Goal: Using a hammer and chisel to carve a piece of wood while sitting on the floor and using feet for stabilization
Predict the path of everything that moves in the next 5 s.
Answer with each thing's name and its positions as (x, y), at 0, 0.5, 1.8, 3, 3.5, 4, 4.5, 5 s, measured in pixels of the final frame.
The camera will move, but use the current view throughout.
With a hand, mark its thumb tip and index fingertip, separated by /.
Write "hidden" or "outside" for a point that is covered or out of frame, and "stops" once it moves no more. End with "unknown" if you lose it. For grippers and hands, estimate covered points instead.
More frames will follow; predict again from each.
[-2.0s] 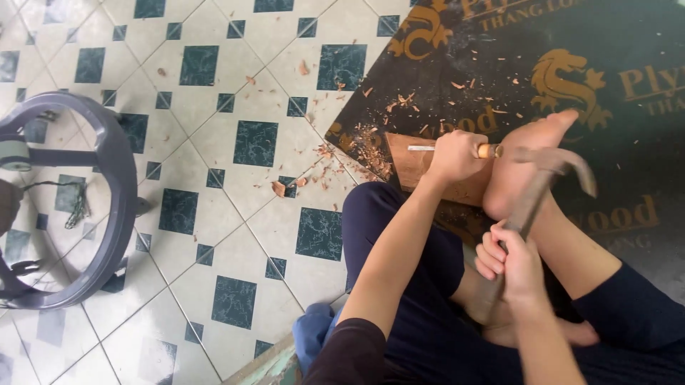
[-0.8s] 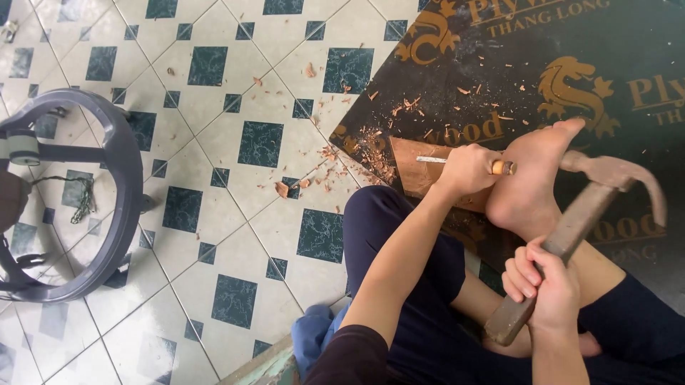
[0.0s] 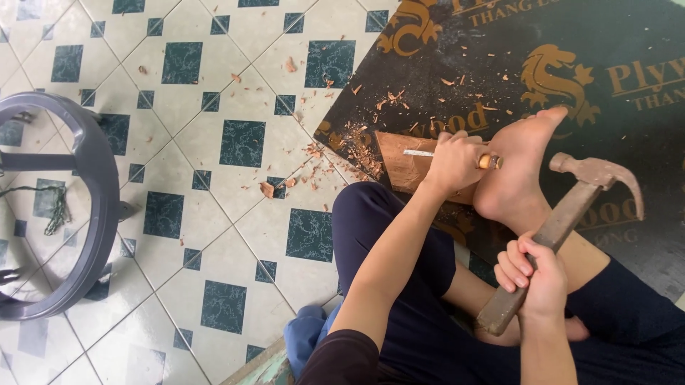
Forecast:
claw hammer with wooden handle: (561, 222) (546, 215) (496, 193) (500, 202) (493, 207) (620, 257) (607, 296) (611, 282)
chisel with orange wooden handle: (455, 157) (457, 156) (434, 145) (435, 149) (428, 148) (447, 168) (444, 163) (461, 173)
left hand: (489, 157)/(480, 166) (482, 168)/(481, 162) (458, 149)/(457, 149) (466, 158)/(462, 153) (455, 157)/(451, 151) (476, 166)/(473, 172) (470, 157)/(460, 169) (495, 178)/(479, 183)
right hand: (522, 243)/(527, 256) (509, 233)/(511, 246) (472, 214)/(480, 227) (472, 228)/(487, 245) (471, 228)/(482, 246) (591, 260)/(598, 280) (623, 271)/(624, 282) (609, 263)/(609, 273)

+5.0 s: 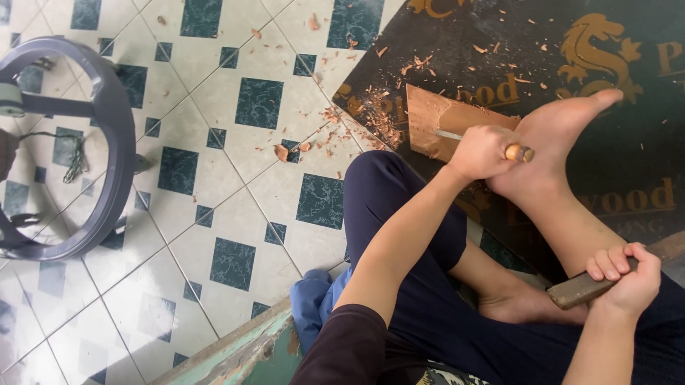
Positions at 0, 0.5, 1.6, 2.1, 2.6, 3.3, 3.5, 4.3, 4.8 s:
claw hammer with wooden handle: (632, 267) (632, 271) (671, 272) (646, 250) (602, 227) (633, 237) (597, 221) (598, 204) (591, 201)
chisel with orange wooden handle: (485, 144) (484, 136) (529, 167) (528, 172) (522, 154) (523, 154) (524, 143) (517, 141) (514, 141)
left hand: (520, 152)/(502, 157) (522, 136)/(521, 145) (558, 182)/(540, 181) (551, 189)/(548, 190) (548, 163)/(562, 166) (558, 164)/(541, 167) (556, 146)/(537, 154) (542, 148)/(541, 151) (543, 151)/(537, 151)
right hand: (632, 247)/(630, 257) (623, 257)/(619, 266) (653, 257)/(657, 273) (616, 250)/(611, 257) (569, 235)/(560, 250) (585, 248)/(588, 261) (558, 239)/(569, 258) (554, 226)/(573, 241) (556, 218)/(565, 235)

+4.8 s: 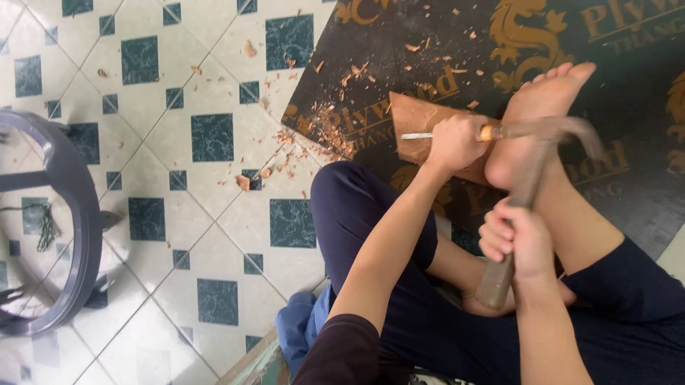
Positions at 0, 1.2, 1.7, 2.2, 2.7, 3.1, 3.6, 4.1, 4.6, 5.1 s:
claw hammer with wooden handle: (527, 187) (514, 218) (512, 213) (585, 229) (562, 227) (589, 193) (543, 177) (530, 172) (563, 175) (533, 181)
chisel with orange wooden handle: (456, 134) (452, 149) (447, 151) (465, 152) (461, 143) (460, 136) (459, 130) (446, 134) (454, 140) (455, 133)
left hand: (484, 139)/(480, 140) (477, 156)/(479, 156) (469, 152)/(470, 163) (495, 155)/(483, 162) (488, 140)/(481, 151) (486, 129)/(482, 141) (484, 125)/(482, 131) (477, 128)/(470, 136) (488, 139)/(475, 147) (486, 129)/(480, 136)
right hand: (498, 209)/(510, 224) (484, 236)/(491, 266) (487, 237)/(492, 251) (557, 232)/(552, 249) (531, 236)/(528, 253) (552, 209)/(556, 228) (523, 199)/(536, 215) (506, 194)/(524, 208) (529, 204)/(536, 214) (510, 201)/(519, 215)

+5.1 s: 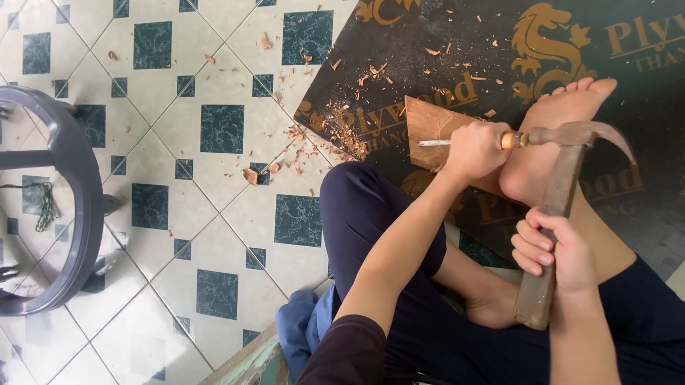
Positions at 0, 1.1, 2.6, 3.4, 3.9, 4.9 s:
claw hammer with wooden handle: (559, 198) (561, 187) (550, 192) (547, 184) (577, 195) (552, 201)
chisel with orange wooden handle: (475, 141) (467, 139) (461, 139) (444, 135) (464, 144) (460, 147)
left hand: (507, 141)/(500, 147) (501, 139)/(490, 145) (495, 137)/(481, 144) (476, 135)/(467, 138) (497, 141)/(482, 152) (486, 150)/(476, 156)
right hand: (532, 216)/(541, 231) (532, 208)/(548, 226) (522, 216)/(539, 229) (519, 209)/(534, 225) (540, 221)/(548, 232) (520, 225)/(534, 238)

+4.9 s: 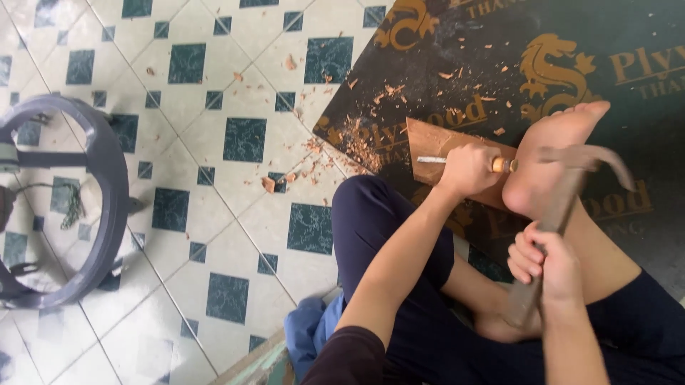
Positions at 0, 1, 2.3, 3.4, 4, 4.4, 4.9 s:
claw hammer with wooden handle: (557, 212) (544, 222) (634, 248) (466, 154) (472, 168) (461, 164) (522, 141)
chisel with orange wooden handle: (469, 163) (449, 153) (411, 134) (421, 137) (423, 140) (421, 142) (425, 131)
left hand: (494, 166)/(485, 171) (482, 152)/(468, 160) (422, 111)/(414, 142) (441, 124)/(427, 137) (446, 128)/(433, 145) (443, 127)/(428, 150) (452, 117)/(432, 136)
right hand: (526, 235)/(539, 247) (518, 242)/(528, 256) (617, 250)/(618, 255) (456, 182)/(479, 205) (471, 194)/(493, 212) (459, 191)/(474, 207) (503, 171)/(519, 198)

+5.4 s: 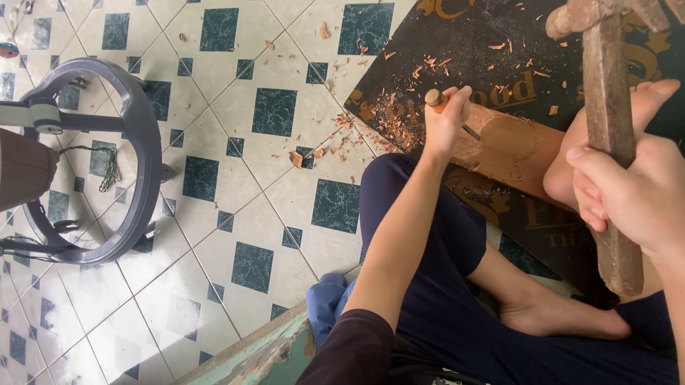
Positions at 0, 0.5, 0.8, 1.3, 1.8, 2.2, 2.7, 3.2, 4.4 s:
claw hammer with wooden handle: (609, 118) (614, 122) (621, 124) (606, 122) (535, 158) (511, 178) (524, 165) (547, 145) (648, 279)
chisel with orange wooden handle: (449, 113) (447, 132) (445, 129) (447, 128) (457, 130) (460, 135) (463, 128) (468, 125) (477, 141)
left hand: (467, 90)/(450, 118) (463, 113)/(452, 138) (460, 109)/(448, 137) (463, 108)/(449, 133) (480, 114)/(459, 135) (483, 117)/(480, 127) (490, 112)/(479, 132) (496, 106)/(467, 127) (502, 132)/(504, 138)
right hand: (572, 149)/(603, 194) (577, 147)/(602, 186) (580, 146)/(608, 184) (570, 151)/(590, 180) (508, 204)/(525, 231) (499, 208)/(541, 258) (514, 194)/(541, 222) (525, 188)/(537, 212) outside/(675, 206)

